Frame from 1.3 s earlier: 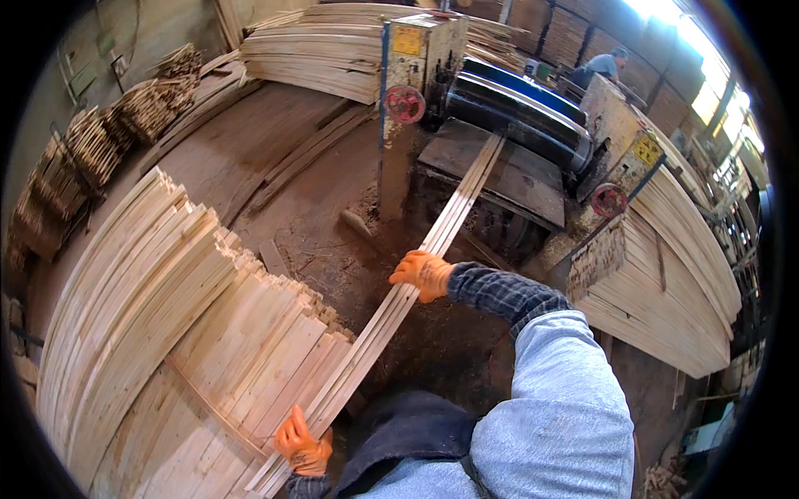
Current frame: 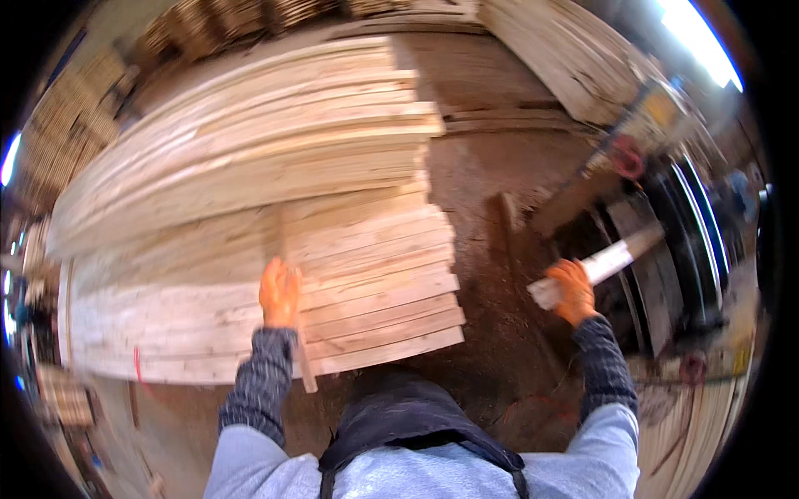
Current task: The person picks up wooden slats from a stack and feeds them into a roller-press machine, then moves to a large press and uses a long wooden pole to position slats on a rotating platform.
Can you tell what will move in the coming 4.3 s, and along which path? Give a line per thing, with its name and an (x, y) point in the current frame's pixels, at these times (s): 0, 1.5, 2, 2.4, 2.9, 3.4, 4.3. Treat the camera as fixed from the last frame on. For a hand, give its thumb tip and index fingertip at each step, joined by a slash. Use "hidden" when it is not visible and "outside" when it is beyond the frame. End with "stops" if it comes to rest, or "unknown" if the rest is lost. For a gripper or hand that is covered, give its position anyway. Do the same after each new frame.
bundle of pale wooden slats: hidden (235, 216) (212, 284) (243, 312) (332, 328) (464, 329) (480, 321)
left hand: (290, 273)/(278, 261) (166, 228)/(182, 231) (230, 299)/(234, 287) (330, 357)/(334, 351) (212, 325)/(209, 295) (299, 355)/(298, 328) (298, 377)/(290, 349)
right hand: (549, 298)/(549, 273) (342, 226)/(318, 182) (221, 287)/(224, 267) (262, 337)/(264, 306) (466, 345)/(451, 305) (556, 331)/(550, 293) (524, 328)/(518, 295)

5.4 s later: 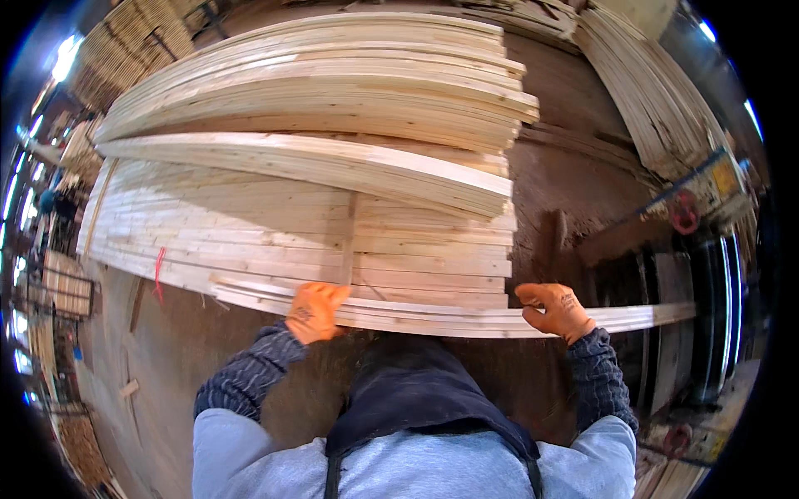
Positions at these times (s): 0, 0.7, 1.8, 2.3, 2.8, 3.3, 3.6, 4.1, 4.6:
bundle of pale wooden slats: (449, 321) (509, 324) (649, 294) (649, 294) (649, 294) (649, 294) hidden hidden hidden
bundle of pale wooden slats: (325, 158) (278, 155) (250, 228) (293, 264) (406, 306) (479, 321) (487, 321) (473, 323) (433, 310)
left hand: (345, 327)/(347, 290) (383, 333)/(394, 289) (322, 261)/(329, 265) (267, 270)/(279, 262) (239, 245)/(245, 222) (318, 289)/(328, 262) (412, 325)/(423, 293) (349, 328)/(344, 283) (441, 338)/(437, 288)
right hand: (527, 311)/(523, 290) (433, 195)/(419, 152) (244, 240)/(253, 245) (296, 278)/(306, 248) (503, 347)/(499, 311) (564, 355)/(578, 310) (518, 341)/(510, 302) (564, 341)/(565, 310) (471, 329)/(449, 292)

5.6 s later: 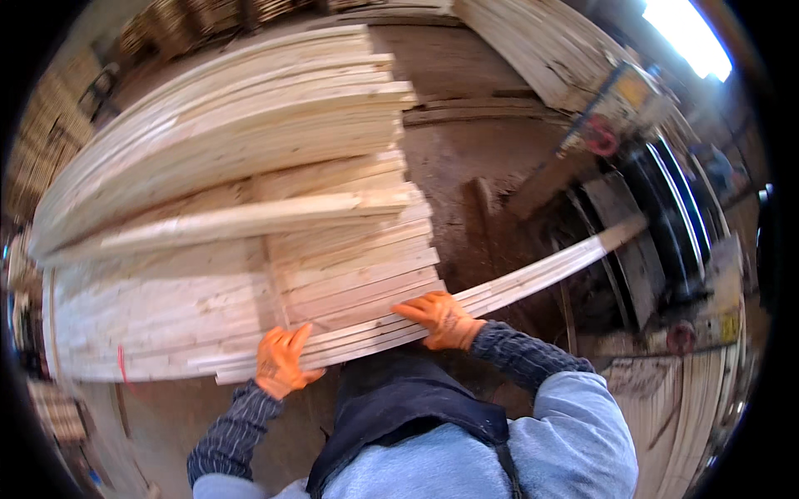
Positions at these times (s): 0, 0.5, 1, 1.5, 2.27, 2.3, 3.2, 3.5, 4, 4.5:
bundle of pale wooden slats: (431, 318) (506, 292) (559, 258) (560, 264) (559, 229) (559, 227) (549, 190) hidden hidden hidden
bundle of pale wooden slats: (237, 222) (237, 222) (237, 222) (237, 222) (237, 222) (237, 222) (211, 249) (216, 293) (267, 306) (362, 330)
left hand: (317, 372)/(306, 328) (352, 347)/(339, 320) (402, 327)/(390, 291) (399, 327)/(388, 289) (369, 284)/(357, 262) (344, 287)/(330, 266) (202, 245)/(212, 246) (270, 294)/(276, 285) (246, 326)/(235, 296) (212, 328)/(210, 303)
right hand: (427, 336)/(396, 304) (477, 301)/(455, 274) (510, 282)/(495, 258) (507, 277)/(494, 257) (495, 270)/(493, 248) (502, 267)/(501, 245) (316, 257)/(312, 231) (215, 293)/(223, 273) (385, 328)/(369, 286) (527, 323)/(515, 291)

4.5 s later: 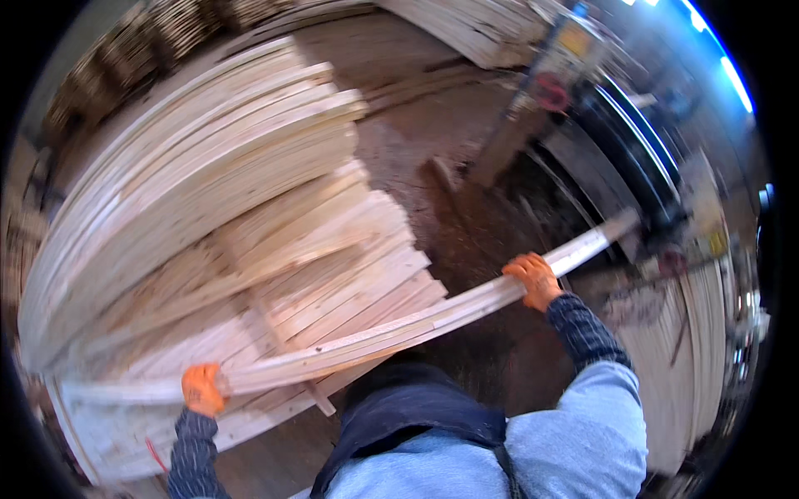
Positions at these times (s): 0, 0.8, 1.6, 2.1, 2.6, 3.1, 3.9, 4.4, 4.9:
bundle of pale wooden slats: (368, 346) (453, 311) (438, 325) (438, 329) (480, 298) (462, 299) (528, 232) (502, 185) (502, 185)
bundle of pale wooden slats: hidden hidden hidden hidden hidden hidden hidden (201, 270) (157, 289)
thick bundle of pale wooden slats: hidden hidden hidden hidden hidden hidden hidden (209, 276) (174, 292)
left hand: (226, 391)/(216, 368) (401, 367)/(388, 328) (412, 366)/(384, 334) (322, 420)/(295, 390) (387, 388)/(355, 359) (323, 293)/(320, 281) (225, 224)/(251, 214) (243, 269)/(261, 262) (143, 289)/(169, 269)
right hand: (527, 297)/(508, 270) (472, 314)/(441, 293) (467, 319)/(432, 302) (509, 285)/(487, 267) (526, 269)/(507, 245) (434, 334)/(399, 314) (495, 320)/(468, 288) (334, 220)/(288, 182) (340, 215)/(300, 191)

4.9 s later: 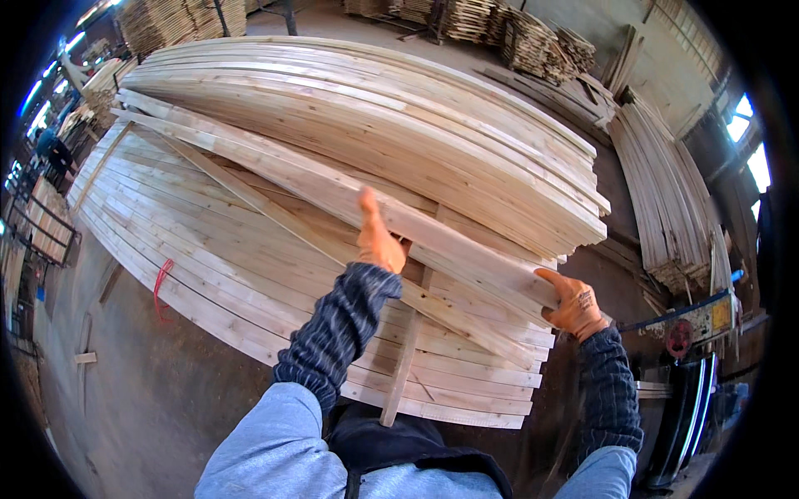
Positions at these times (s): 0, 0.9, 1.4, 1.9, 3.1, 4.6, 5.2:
bundle of pale wooden slats: (368, 206) (266, 279) (287, 304) (463, 385) (551, 449) (433, 431) (617, 430)
bundle of pale wooden slats: hidden hidden (353, 281) (353, 281) (353, 281) (324, 253) (331, 260)
thick bundle of pale wooden slats: (375, 222) (394, 214) stops
left hand: (362, 193)/(381, 200) (367, 327)/(386, 321) (375, 393)/(383, 371) (283, 306)/(301, 289) (388, 423)/(408, 389) (345, 402)/(350, 363) (357, 300)/(355, 295)
right hand: (546, 312)/(541, 272) (322, 316)/(329, 267) (405, 396)/(404, 347) (544, 451)/(544, 419) (565, 444)/(575, 418) (466, 344)/(447, 321) (457, 344)/(462, 306)

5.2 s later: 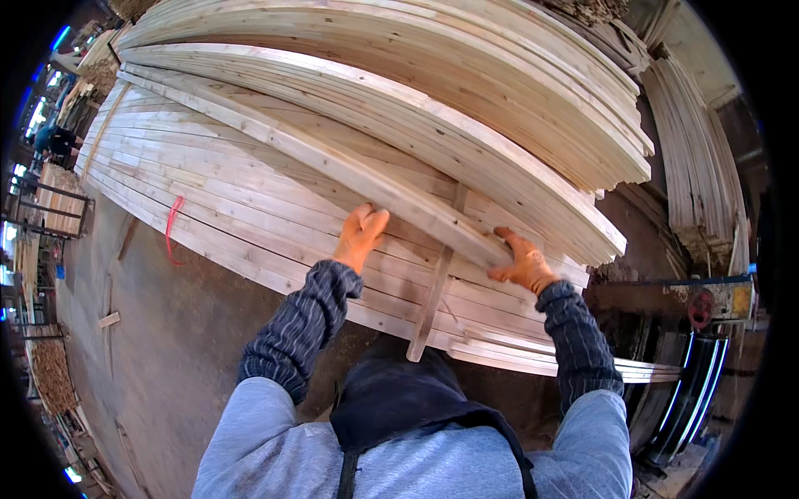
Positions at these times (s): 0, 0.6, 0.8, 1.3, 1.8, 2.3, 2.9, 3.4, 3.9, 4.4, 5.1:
bundle of pale wooden slats: (356, 181) (333, 213) (321, 229) (320, 220) (332, 229) (312, 201) (417, 267) (507, 343) (528, 342) (530, 342) (544, 340)
thick bundle of pale wooden slats: (393, 119) (387, 103) (378, 105) (442, 135) stops
single pale wooden slat: hidden hidden (374, 86) (331, 172) (320, 207) hidden hidden hidden hidden hidden hidden
left hand: (385, 220)/(382, 215) (369, 217)/(361, 223) (363, 237)/(353, 241) (366, 238)/(354, 248) (344, 235)/(350, 254) (389, 280)/(379, 263) (287, 185)/(304, 143) (361, 268)/(371, 247) (491, 355)/(513, 330) (436, 349)/(454, 311) (457, 363)/(481, 334)
right hand: (490, 273)/(497, 232) (532, 191)/(543, 157) (535, 198)/(540, 165) (500, 316)/(504, 287) (430, 290)/(428, 274) (337, 248)/(333, 197) (575, 387)/(587, 346) (582, 402)/(609, 374) (559, 378)/(573, 349) (587, 380)/(596, 362) (521, 366)/(526, 342)

